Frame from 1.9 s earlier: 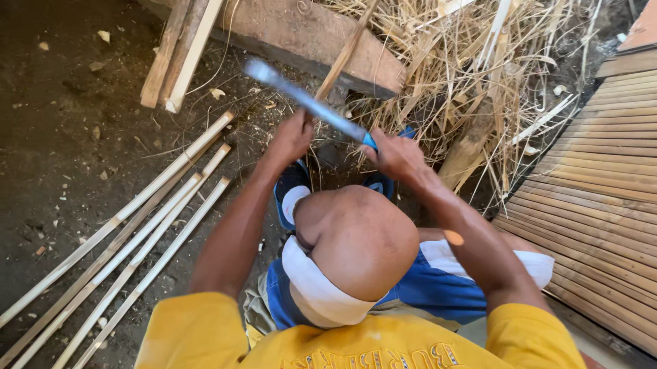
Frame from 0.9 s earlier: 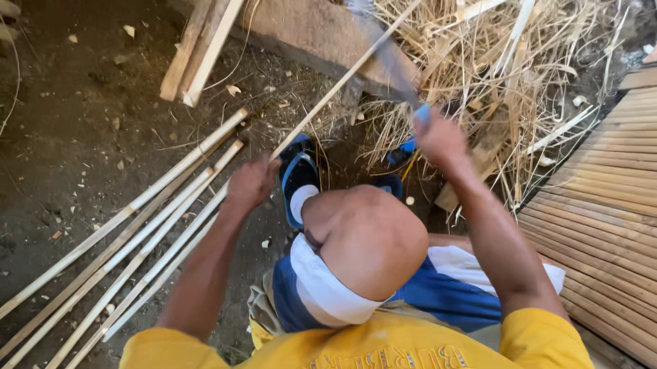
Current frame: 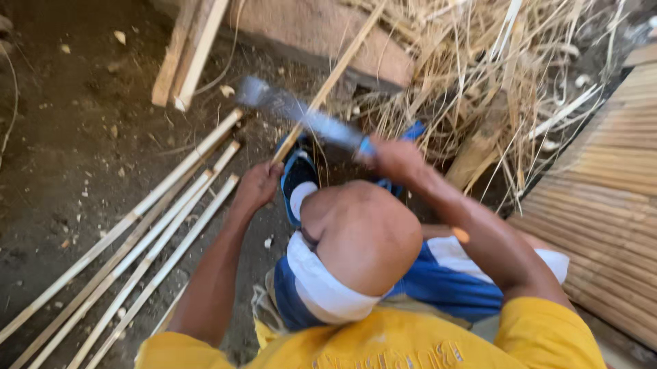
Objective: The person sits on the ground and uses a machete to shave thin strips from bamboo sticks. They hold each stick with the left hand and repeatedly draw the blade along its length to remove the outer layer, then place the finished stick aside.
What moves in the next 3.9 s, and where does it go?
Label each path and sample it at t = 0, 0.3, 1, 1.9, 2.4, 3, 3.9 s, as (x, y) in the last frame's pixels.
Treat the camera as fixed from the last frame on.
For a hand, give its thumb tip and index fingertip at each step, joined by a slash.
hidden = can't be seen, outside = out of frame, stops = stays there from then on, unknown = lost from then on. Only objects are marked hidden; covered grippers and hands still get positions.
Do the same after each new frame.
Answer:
machete with blue handle: (318, 123) (408, 55) (391, 67) (387, 73) (472, 55) (387, 62) (419, 58)
long tan bamboo strip: (274, 164) (255, 178) (276, 156) (278, 162) (260, 175) (274, 170) (261, 171)
left hand: (278, 167)/(277, 174) (259, 180)/(254, 181) (271, 177)/(263, 162) (307, 126)/(306, 108) (264, 179)/(265, 178) (281, 164)/(287, 172) (272, 168)/(267, 166)
right hand: (369, 143)/(383, 141) (412, 109)/(428, 110) (412, 119)/(429, 122) (403, 121)/(420, 121) (454, 96)/(458, 108) (410, 114)/(425, 110) (429, 102)/(438, 110)

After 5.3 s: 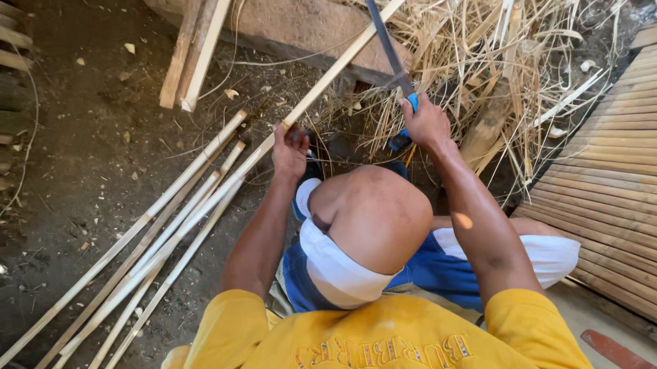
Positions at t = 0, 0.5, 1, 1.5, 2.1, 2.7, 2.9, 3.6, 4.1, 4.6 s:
machete with blue handle: (391, 55) (380, 60) (354, 46) (370, 40) (403, 29) (375, 40) (361, 54) (371, 48) (381, 37) (368, 28)
long tan bamboo strip: (241, 171) (211, 95) outside outside outside outside outside outside outside outside
left hand: (276, 125)/(297, 121) (227, 77)/(238, 61) outside outside outside outside outside outside outside outside
right hand: (405, 102)/(418, 104) (393, 125)/(403, 114) (375, 114)/(386, 92) (383, 111)/(386, 105) (395, 76)/(401, 69) (390, 115)/(390, 115) (380, 118)/(379, 116) (395, 133)/(392, 131) (392, 113)/(386, 126) (385, 110)/(381, 123)

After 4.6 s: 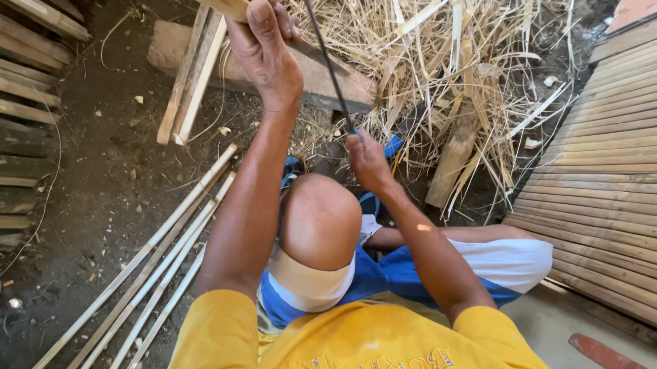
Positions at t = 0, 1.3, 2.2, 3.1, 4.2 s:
machete with blue handle: (332, 74) (242, 146) (243, 130) (277, 132) (340, 112)
long tan bamboo strip: (257, 15) (152, 301) (131, 277) hidden hidden
shaved whitish bamboo stick: (150, 247) (150, 247) (131, 256) (119, 265) (142, 286)
small bunch of bamboo fibers: hidden hidden hidden (275, 157) (279, 116)
left hand: (257, 16)/(274, 11) (217, 205)/(222, 203) (218, 157)/(197, 157) (259, 168)/(262, 169) (276, 126)/(275, 129)
right hand: (355, 141)/(354, 152) (293, 170)/(302, 165) (292, 163)/(304, 162) (306, 172)/(317, 177) (355, 168)/(356, 174)

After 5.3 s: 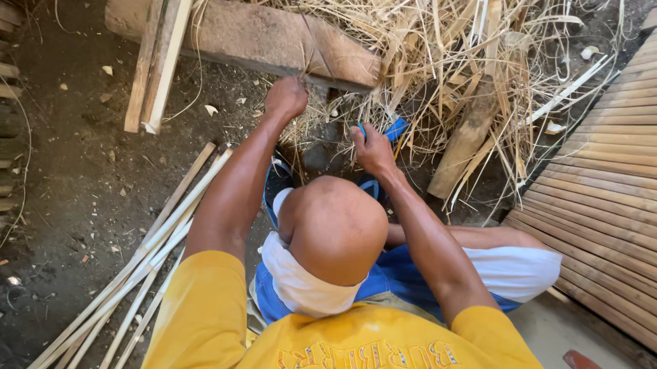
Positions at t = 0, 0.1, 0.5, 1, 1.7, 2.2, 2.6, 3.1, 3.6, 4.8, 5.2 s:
machete with blue handle: (335, 80) (335, 77) (363, 74) (366, 95) (302, 71) (298, 67) (350, 76) (315, 106) (302, 127) (335, 83) (342, 77)
long pale bamboo strip: (174, 49) (174, 49) (174, 49) (174, 49) (174, 49) (237, 53) (290, 31) (324, 75) (298, 111) (287, 137) (282, 147)
small bunch of bamboo fibers: (303, 77) (301, 80) (272, 95) hidden hidden hidden hidden hidden hidden hidden hidden
left hand: (299, 84)/(298, 100) (301, 90)/(299, 96) (294, 88)/(295, 91) (474, 67)/(505, 50) (215, 115)/(185, 90) (246, 103)/(256, 110) (281, 98)/(290, 102) (295, 141)/(301, 145) (278, 162)/(280, 173) (274, 161)/(280, 171) (256, 170)/(266, 186)
right hand: (355, 132)/(360, 134) (356, 128)/(361, 130) (376, 131)/(377, 142) (382, 150)/(385, 159) (324, 128)/(332, 138) (319, 131)/(326, 139) (358, 136)/(365, 128) (352, 147)/(366, 142) (351, 143)/(367, 135) (369, 114)/(387, 110) (372, 108)/(390, 107)

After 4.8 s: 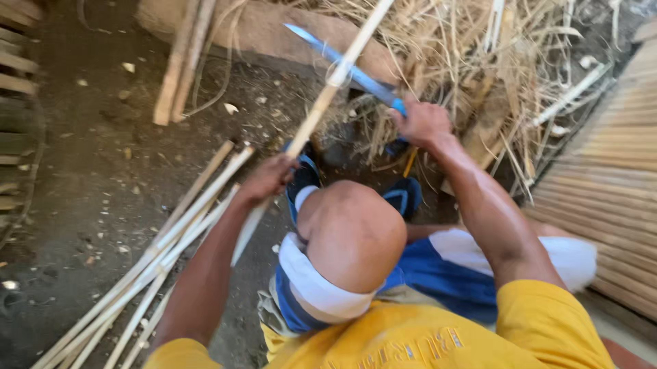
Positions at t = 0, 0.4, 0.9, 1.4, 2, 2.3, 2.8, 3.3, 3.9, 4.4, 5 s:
machete with blue handle: (354, 72) (362, 66) (323, 95) (323, 89) (386, 47) (384, 57) (378, 64) (313, 105) (367, 65) (360, 39) (338, 96)
long pale bamboo strip: (311, 121) (304, 132) (313, 121) (308, 122) (304, 122) (323, 116) (317, 118) (327, 111) (315, 126) (314, 105) (292, 139)
long curled bamboo shavings: hidden hidden hidden hidden hidden (329, 150) (295, 183) (320, 160) (338, 173) (347, 147) (318, 140)
left hand: (292, 148)/(297, 159) (273, 158)/(281, 175) (306, 132)/(308, 135) (297, 138)/(301, 153) (275, 183)/(281, 192) (314, 122)/(325, 138) (285, 141)/(288, 138) (317, 124)/(316, 139) (280, 179)/(280, 188) (306, 139)/(309, 154) (278, 167)/(278, 185)
right hand: (388, 102)/(404, 100) (391, 97)/(408, 97) (375, 111)/(392, 115) (374, 107)/(390, 111) (402, 86)/(418, 90) (395, 96)/(409, 102) (403, 107)/(417, 109) (365, 130)/(382, 127) (394, 101)/(407, 109) (370, 124)/(386, 124) (392, 105)/(402, 99)

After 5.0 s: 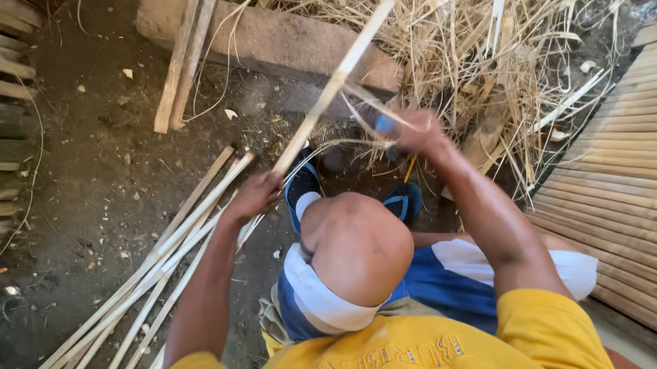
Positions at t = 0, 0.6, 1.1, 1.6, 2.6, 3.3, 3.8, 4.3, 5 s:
machete with blue handle: (339, 106) (374, 70) (369, 72) (464, 60) (436, 72) (384, 81) (405, 80) (388, 88) (353, 80)
long pale bamboo strip: (293, 149) (237, 191) (263, 133) (263, 133) (263, 133) (263, 133) (263, 133) (275, 107) (272, 178)
long curled bamboo shavings: (318, 149) (299, 123) (292, 133) (321, 100) (342, 102) (281, 88) hidden hidden hidden
left hand: (279, 176)/(279, 194) (288, 159)/(289, 142) (281, 165)/(279, 163) (319, 107)/(321, 99) (332, 109)/(338, 102) (317, 77)/(312, 81) (497, 69)/(557, 23) (296, 120)/(287, 99) (292, 149)/(292, 143)
right hand: (392, 115)/(402, 109) (378, 120)/(393, 126) (384, 130)/(399, 134) (452, 106)/(451, 119) (404, 136)/(405, 138) (386, 137)/(393, 138) (396, 136)/(396, 139) (392, 140)/(399, 132) (374, 130)/(388, 130)

